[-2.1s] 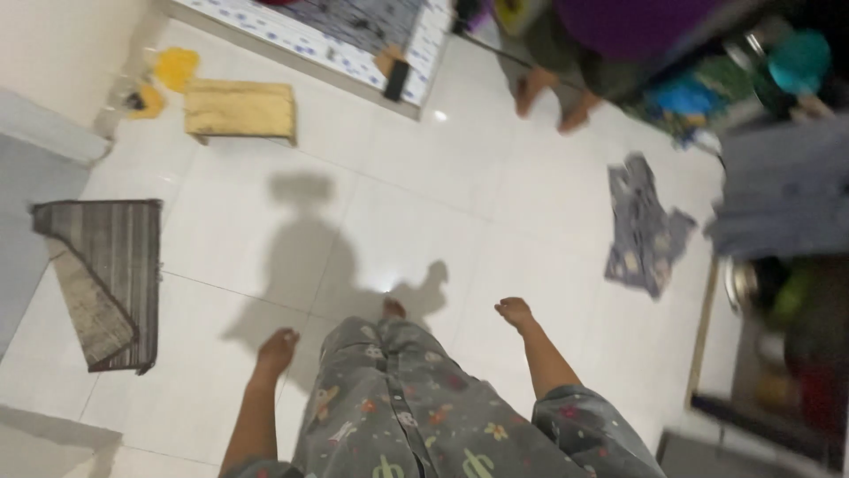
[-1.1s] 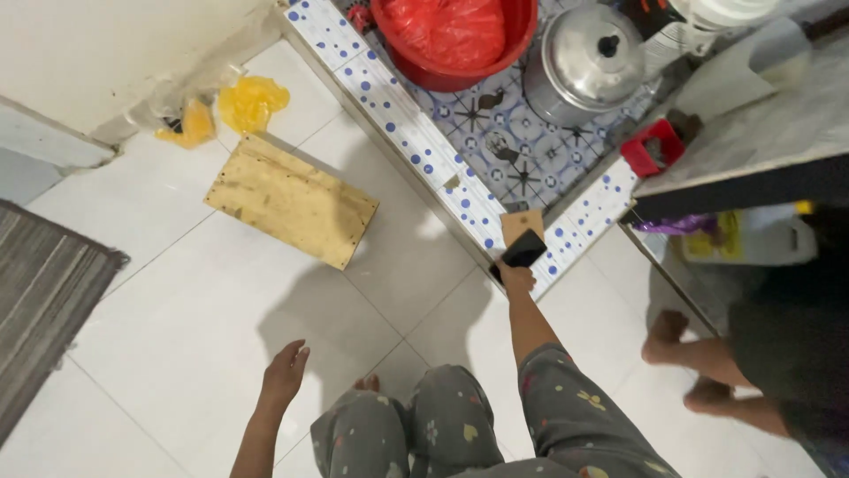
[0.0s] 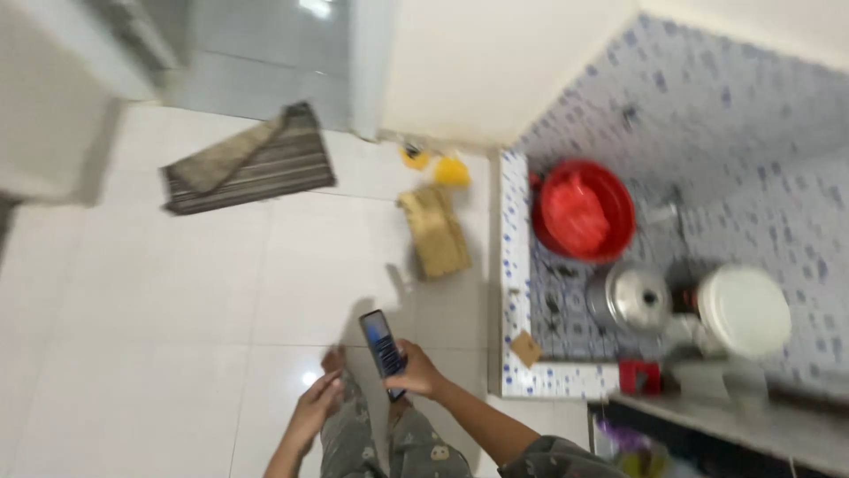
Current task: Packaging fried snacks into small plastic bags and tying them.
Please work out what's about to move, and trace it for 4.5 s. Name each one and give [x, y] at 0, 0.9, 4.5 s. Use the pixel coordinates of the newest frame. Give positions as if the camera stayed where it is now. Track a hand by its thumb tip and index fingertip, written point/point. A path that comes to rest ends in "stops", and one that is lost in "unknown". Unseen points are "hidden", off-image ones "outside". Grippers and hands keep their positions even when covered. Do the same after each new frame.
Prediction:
black smartphone: [383, 352] outside hidden
left hand: [339, 380]/[340, 371] outside unknown
right hand: [382, 381]/[390, 344] outside unknown

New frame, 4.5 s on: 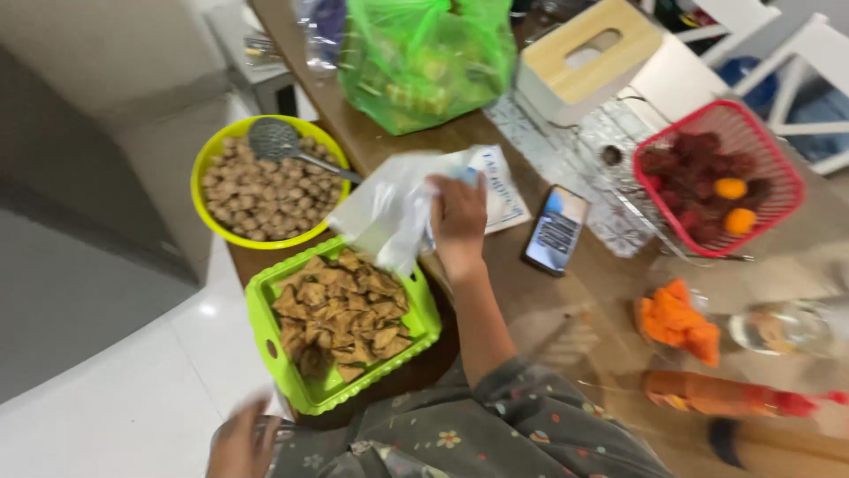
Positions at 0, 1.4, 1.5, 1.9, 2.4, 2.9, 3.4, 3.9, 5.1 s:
small clear plastic bag: [395, 208] [373, 381] [379, 371] [388, 368] [357, 363] [370, 386] [363, 332] [344, 311] [368, 405]
right hand: [436, 196]/[428, 182] [379, 383]/[380, 358] [380, 366]/[386, 348] [382, 365]/[385, 336] [378, 340]/[374, 324] [400, 349]/[382, 312] [400, 341]/[395, 312] [396, 343]/[388, 312] [531, 182]/[521, 177]

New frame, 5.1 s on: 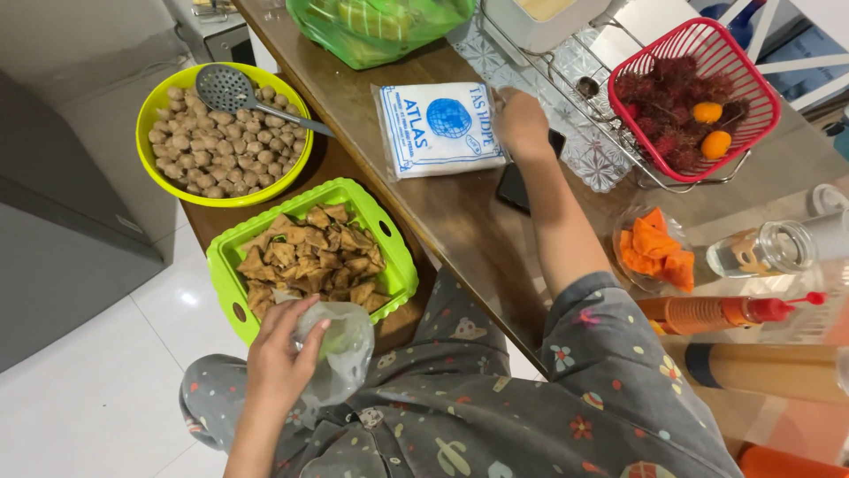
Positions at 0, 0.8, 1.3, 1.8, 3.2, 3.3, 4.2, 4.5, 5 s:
small clear plastic bag: [332, 351] [322, 245] [356, 259] [390, 276] [184, 324] [213, 301] [295, 290] [279, 312] [264, 323]
pack of white plastic bags with blue print: [442, 127] [424, 148] [436, 161] [428, 154] [444, 132] stops
left hand: [323, 326]/[317, 300] [427, 222]/[403, 172] [383, 157]/[387, 155] [387, 170]/[396, 167] [260, 298]/[244, 308] [270, 301]/[254, 308] [285, 324]/[278, 303] [259, 328]/[261, 313] [239, 340]/[240, 323]
right hand: [501, 116]/[491, 112] [460, 133]/[465, 155] [470, 156]/[505, 96] [454, 106]/[444, 104] [267, 326]/[267, 329] [274, 307]/[273, 302] [323, 341]/[312, 338] [282, 146]/[271, 139] [290, 116]/[290, 113]

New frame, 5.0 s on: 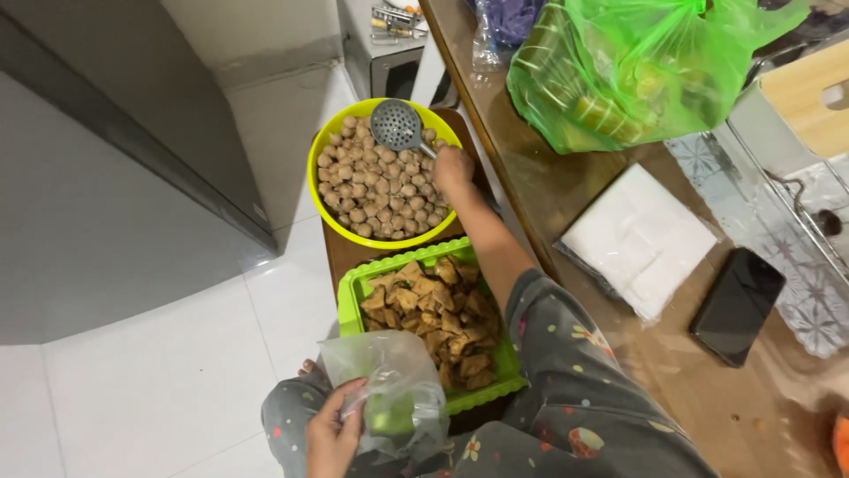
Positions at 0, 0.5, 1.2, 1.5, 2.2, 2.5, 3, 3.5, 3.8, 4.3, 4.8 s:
small clear plastic bag: [387, 388] [386, 402] [394, 448] [393, 455] [392, 454] [393, 443] [392, 440] [398, 443] [394, 445] [397, 447] [403, 441]
gray slotted spoon: [424, 147] [495, 268] [497, 318] [493, 326] [502, 340] [499, 330] [499, 338] [495, 336] [490, 323] [487, 319] [496, 318]
left hand: [361, 401]/[365, 382] [357, 425]/[364, 400] [372, 457]/[377, 436] [363, 460]/[368, 440] [355, 455]/[360, 435] [357, 452]/[362, 431] [357, 450]/[362, 429] [360, 448]/[365, 429] [359, 451]/[365, 431] [360, 451]/[366, 432] [368, 440]/[372, 421]
right hand: [442, 159]/[442, 155] [510, 303]/[511, 269] [512, 352]/[510, 322] [507, 336]/[509, 335] [507, 365]/[500, 360] [507, 350]/[498, 344] [501, 370]/[508, 340] [495, 358]/[500, 335] [466, 333]/[478, 327] [467, 325]/[484, 335] [484, 317]/[498, 331]

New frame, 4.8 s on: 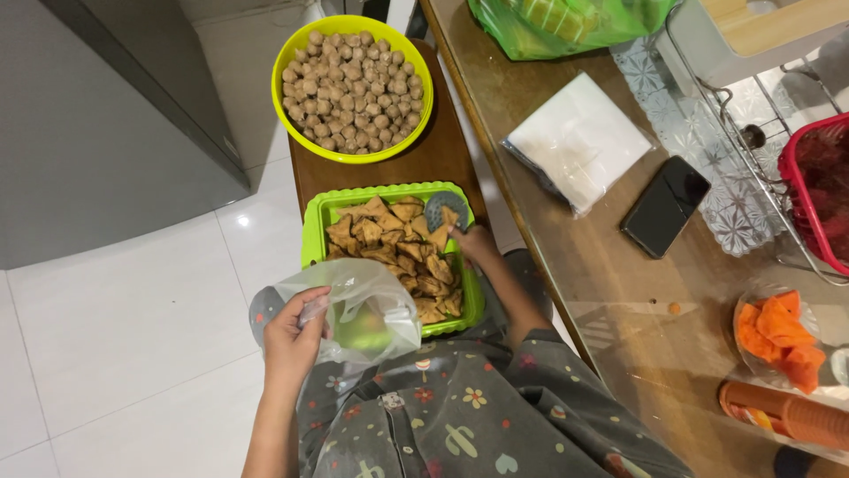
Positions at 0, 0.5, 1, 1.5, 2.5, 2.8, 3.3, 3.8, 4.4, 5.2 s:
small clear plastic bag: [356, 311] [370, 300] [369, 306] [358, 320] [358, 303] [358, 301] [360, 306] [360, 321] stops
gray slotted spoon: [456, 232] [439, 252] [389, 270] [402, 152] [372, 85] stops
scoop of fried snack pieces: [443, 228] [419, 246] [365, 280] [358, 313] [356, 282] hidden hidden hidden hidden hidden
handful of fried snack pieces: hidden hidden hidden hidden hidden hidden hidden hidden [436, 247] [414, 256]
left hand: [323, 307]/[327, 292] [339, 267]/[344, 259] [328, 265]/[342, 270] [329, 298]/[338, 294] [325, 281]/[334, 267] [323, 291]/[334, 276] [326, 315]/[336, 305] [299, 299]/[315, 291] [309, 296]/[326, 287] [316, 296]/[332, 288]
right hand: [444, 231]/[459, 249] [433, 240]/[437, 267] [385, 287]/[400, 276] [385, 159]/[389, 153] [357, 142]/[356, 137] [378, 314]/[363, 282] [392, 350]/[371, 302] [424, 263]/[421, 233] [437, 240]/[439, 226] [413, 266]/[407, 249]

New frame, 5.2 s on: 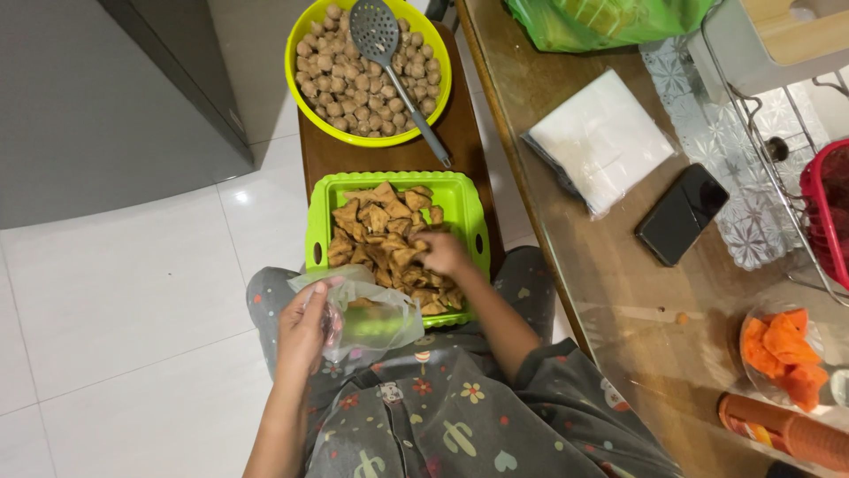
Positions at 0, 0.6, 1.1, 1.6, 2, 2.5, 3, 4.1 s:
small clear plastic bag: [362, 315] [350, 309] [346, 304] [360, 309] [361, 306] [356, 300] [372, 307] [370, 309]
handful of fried snack pieces: [419, 247] [392, 311] hidden hidden hidden hidden hidden hidden
handful of fried snack pieces: hidden hidden hidden [414, 203] [435, 202] [377, 303] [368, 302] hidden
left hand: [319, 283]/[336, 275] [332, 276]/[345, 270] [338, 279]/[351, 269] [327, 280]/[340, 271] [329, 274]/[343, 265] [332, 267]/[345, 260] [333, 274]/[353, 281] [328, 277]/[346, 271]
right hand: [417, 257]/[412, 240] [375, 292]/[364, 297] [370, 286]/[366, 280] [412, 220]/[410, 189] [422, 204]/[423, 196] [382, 303]/[362, 290] [423, 268]/[406, 255] [423, 262]/[430, 236]

